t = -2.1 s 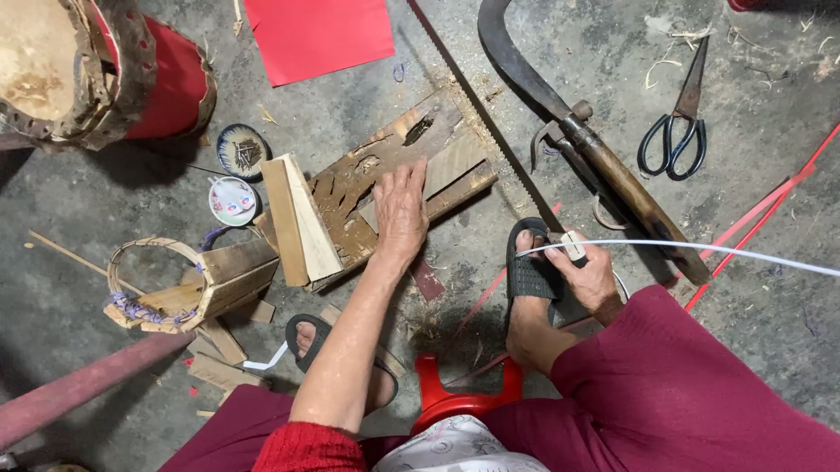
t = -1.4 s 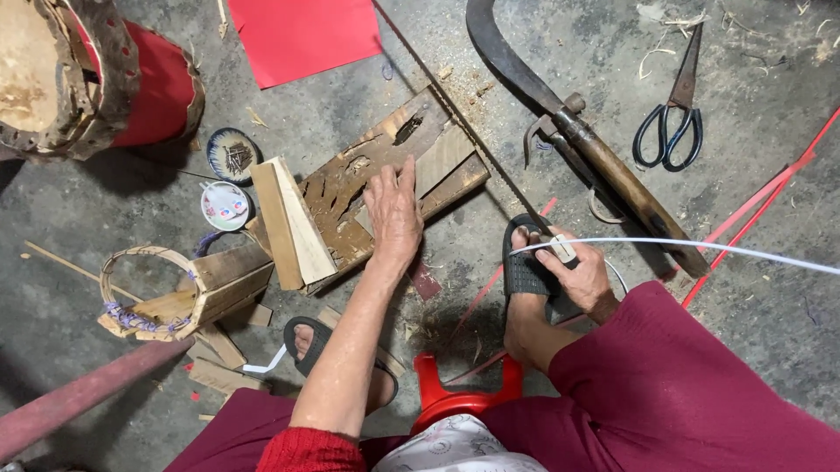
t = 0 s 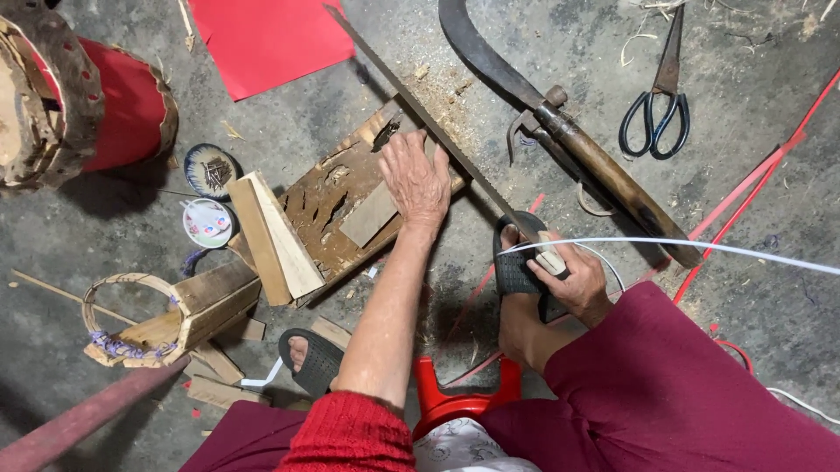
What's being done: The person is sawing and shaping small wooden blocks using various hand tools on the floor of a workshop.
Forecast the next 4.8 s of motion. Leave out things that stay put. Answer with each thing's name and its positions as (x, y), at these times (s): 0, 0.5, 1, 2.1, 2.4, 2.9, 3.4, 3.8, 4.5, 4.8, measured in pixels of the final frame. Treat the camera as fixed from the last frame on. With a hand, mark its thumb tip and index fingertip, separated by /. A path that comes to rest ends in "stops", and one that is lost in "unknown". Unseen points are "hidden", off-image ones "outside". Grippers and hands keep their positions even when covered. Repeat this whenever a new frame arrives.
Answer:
hand saw with black handle: (453, 151) (455, 153) (453, 150) (468, 163) (464, 159) (496, 138) (443, 135) (446, 139) (449, 135) (451, 134)
right hand: (530, 263)/(543, 231) (524, 267)/(537, 241) (522, 270)/(537, 246) (538, 279)/(547, 256) (531, 274)/(541, 249) (539, 252)/(551, 226) (518, 250)/(532, 228) (508, 247)/(521, 223) stops

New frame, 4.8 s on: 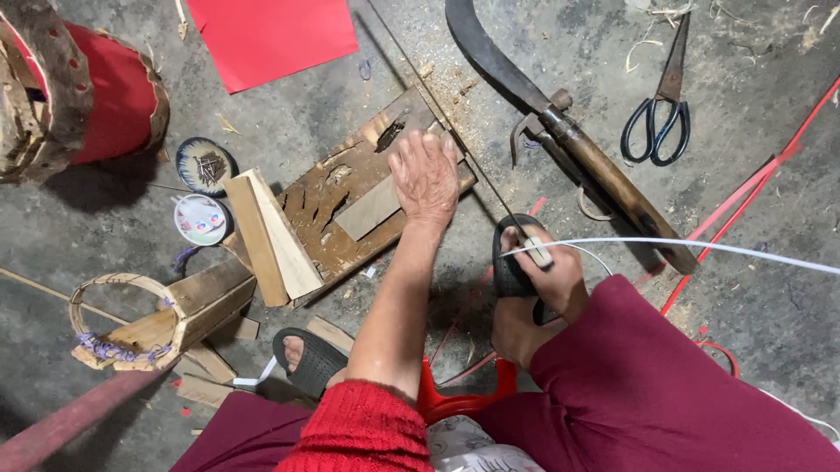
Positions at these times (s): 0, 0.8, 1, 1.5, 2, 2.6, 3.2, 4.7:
hand saw with black handle: (455, 135) (457, 140) (445, 118) (447, 113) (469, 138) (497, 100) (464, 100) (428, 87)
grey-brown wooden slat: (387, 195) (387, 196) (387, 196) (391, 194) (393, 189) (393, 194) (376, 171) (373, 170)
left hand: (451, 140)/(435, 151) (451, 141)/(436, 149) (452, 141)/(440, 154) (454, 140)/(440, 152) (457, 141)/(444, 154) (455, 141)/(443, 150) (427, 108)/(417, 121) (429, 107)/(419, 118)
right hand: (512, 252)/(524, 227) (514, 259)/(526, 238) (502, 239)/(516, 217) (516, 245)/(528, 224) (522, 257)/(534, 234) (537, 243)/(551, 263) (524, 239)/(537, 236) (499, 223)/(510, 201)

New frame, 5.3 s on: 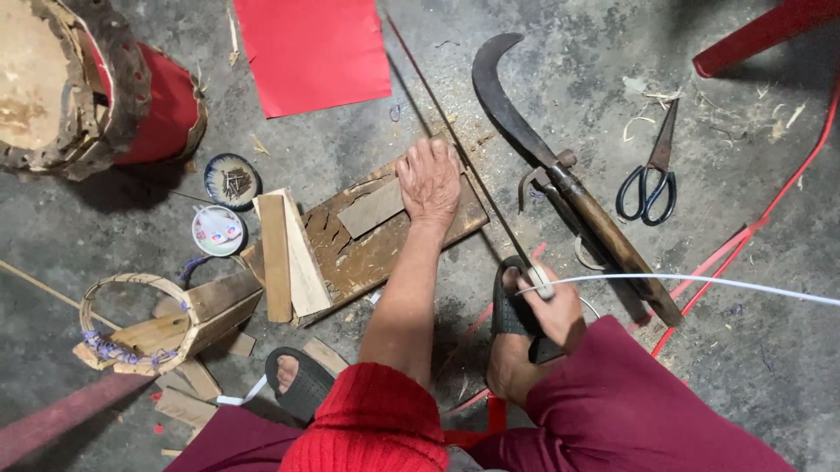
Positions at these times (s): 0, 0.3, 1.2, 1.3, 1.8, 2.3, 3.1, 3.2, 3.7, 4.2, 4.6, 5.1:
hand saw with black handle: (469, 164) (453, 132) (479, 162) (476, 165) (464, 156) (457, 135) (471, 157) (466, 150) (455, 132) (453, 125) (466, 144) (461, 137)
right hand: (518, 282)/(529, 263) (500, 262)/(511, 247) (533, 294)/(544, 272) (533, 295)/(543, 270) (521, 283)/(530, 263) (512, 269)/(520, 252) (525, 287)/(534, 267) (521, 279)/(530, 260) (506, 262)/(514, 246) (506, 258)/(516, 245) (515, 273)/(522, 256) (516, 268)/(526, 252)

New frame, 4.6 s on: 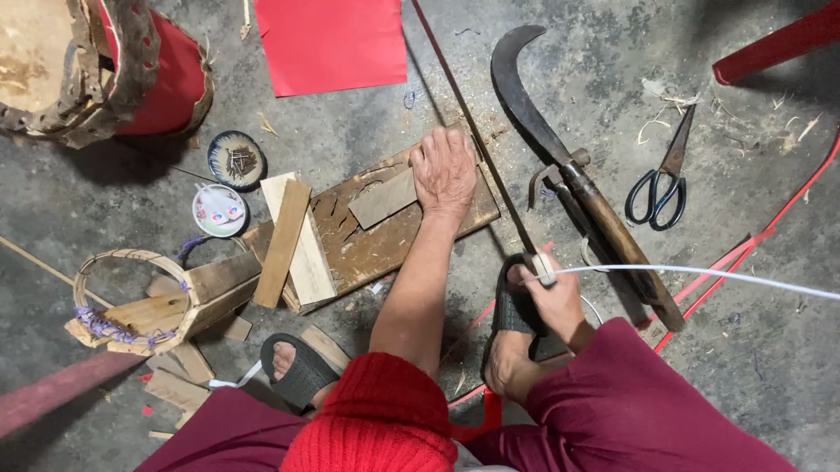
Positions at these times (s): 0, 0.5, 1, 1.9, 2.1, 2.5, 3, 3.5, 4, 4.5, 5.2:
hand saw with black handle: (478, 138) (472, 131) (470, 123) (469, 121) (487, 159) (475, 131) (576, 156) (540, 155) (535, 161) (515, 167) (501, 171)
left hand: (467, 140)/(457, 147) (466, 140)/(457, 146) (469, 140)/(457, 146) (465, 140)/(455, 148) (465, 141)/(454, 146) (465, 142)/(454, 147) (463, 142)/(453, 141) (474, 179)/(464, 159) (461, 178)/(466, 178) (465, 161)/(458, 135) (455, 179)/(447, 147)
right hand: (520, 271)/(528, 254) (522, 266)/(532, 251) (514, 258)/(523, 246) (514, 257)/(522, 248) (526, 292)/(539, 273) (516, 269)/(524, 255) (582, 289)/(590, 301) (561, 282)/(571, 292) (553, 284)/(561, 287) (537, 287)/(548, 281) (533, 294)/(542, 282)

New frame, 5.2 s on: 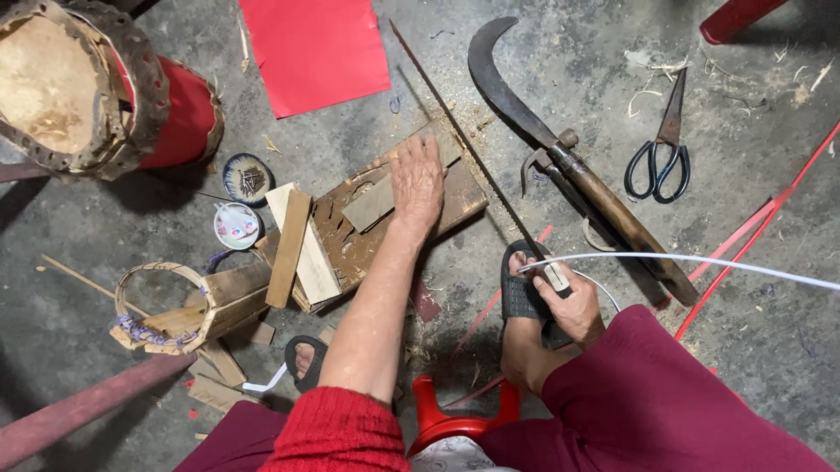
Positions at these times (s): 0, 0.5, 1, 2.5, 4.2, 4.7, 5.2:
hand saw with black handle: (478, 160) (482, 132) (477, 162) stops
curved billhook with wooden handle: (562, 156) (562, 156) (562, 156) (562, 156) (589, 140) (612, 269) outside
grey-brown wooden slat: (398, 186) (391, 200) (387, 263) (387, 353) stops
narrow tan wooden slat: (289, 248) (289, 248) (289, 248) (274, 271) (330, 319) (308, 329) (336, 343)
pale wide wooden slat: (310, 246) (310, 246) (310, 246) (283, 215) (355, 269) (334, 270) (372, 281)
left hand: (443, 175)/(431, 145) (437, 170)/(429, 149) (444, 226)/(437, 202) (349, 229)/(302, 223) (354, 275)/(332, 263) (338, 274)/(314, 260) (363, 287)/(341, 278)
right hand: (531, 280)/(542, 268) (541, 241)/(555, 215) (537, 252)/(551, 212) outside (589, 157)/(604, 143) unknown

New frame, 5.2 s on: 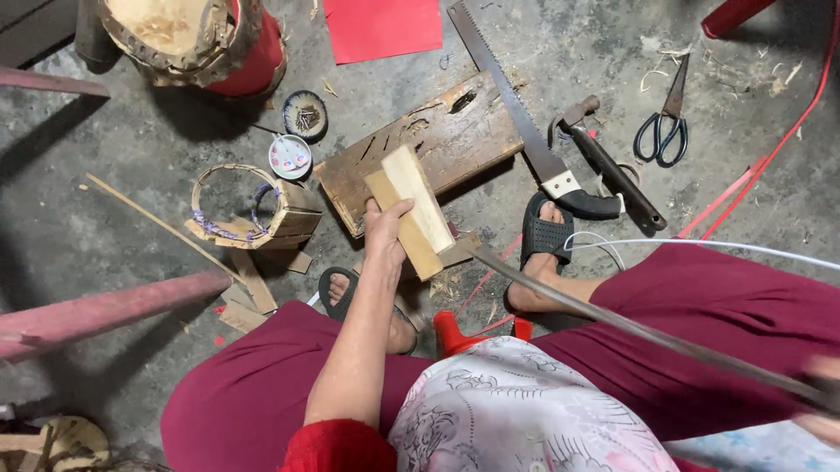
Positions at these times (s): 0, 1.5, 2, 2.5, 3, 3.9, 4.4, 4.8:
curved billhook with wooden handle: (696, 351) (452, 163) (450, 168) (433, 192) (432, 193) (437, 199) stops
narrow tan wooden slat: (404, 226) (380, 221) stops
pale wide wooden slat: (421, 198) (424, 160) (370, 147) (363, 151) (363, 139) stops
left hand: (412, 202)/(390, 197) (432, 215)/(437, 198) (351, 136)/(356, 133) (358, 147)/(353, 151) (358, 145)/(353, 149) stops
right hand: (694, 320)/(700, 276) (430, 175)/(441, 168) (451, 172)/(449, 155) (429, 191)/(422, 170) (428, 195)/(420, 174) (434, 201)/(427, 183) stops

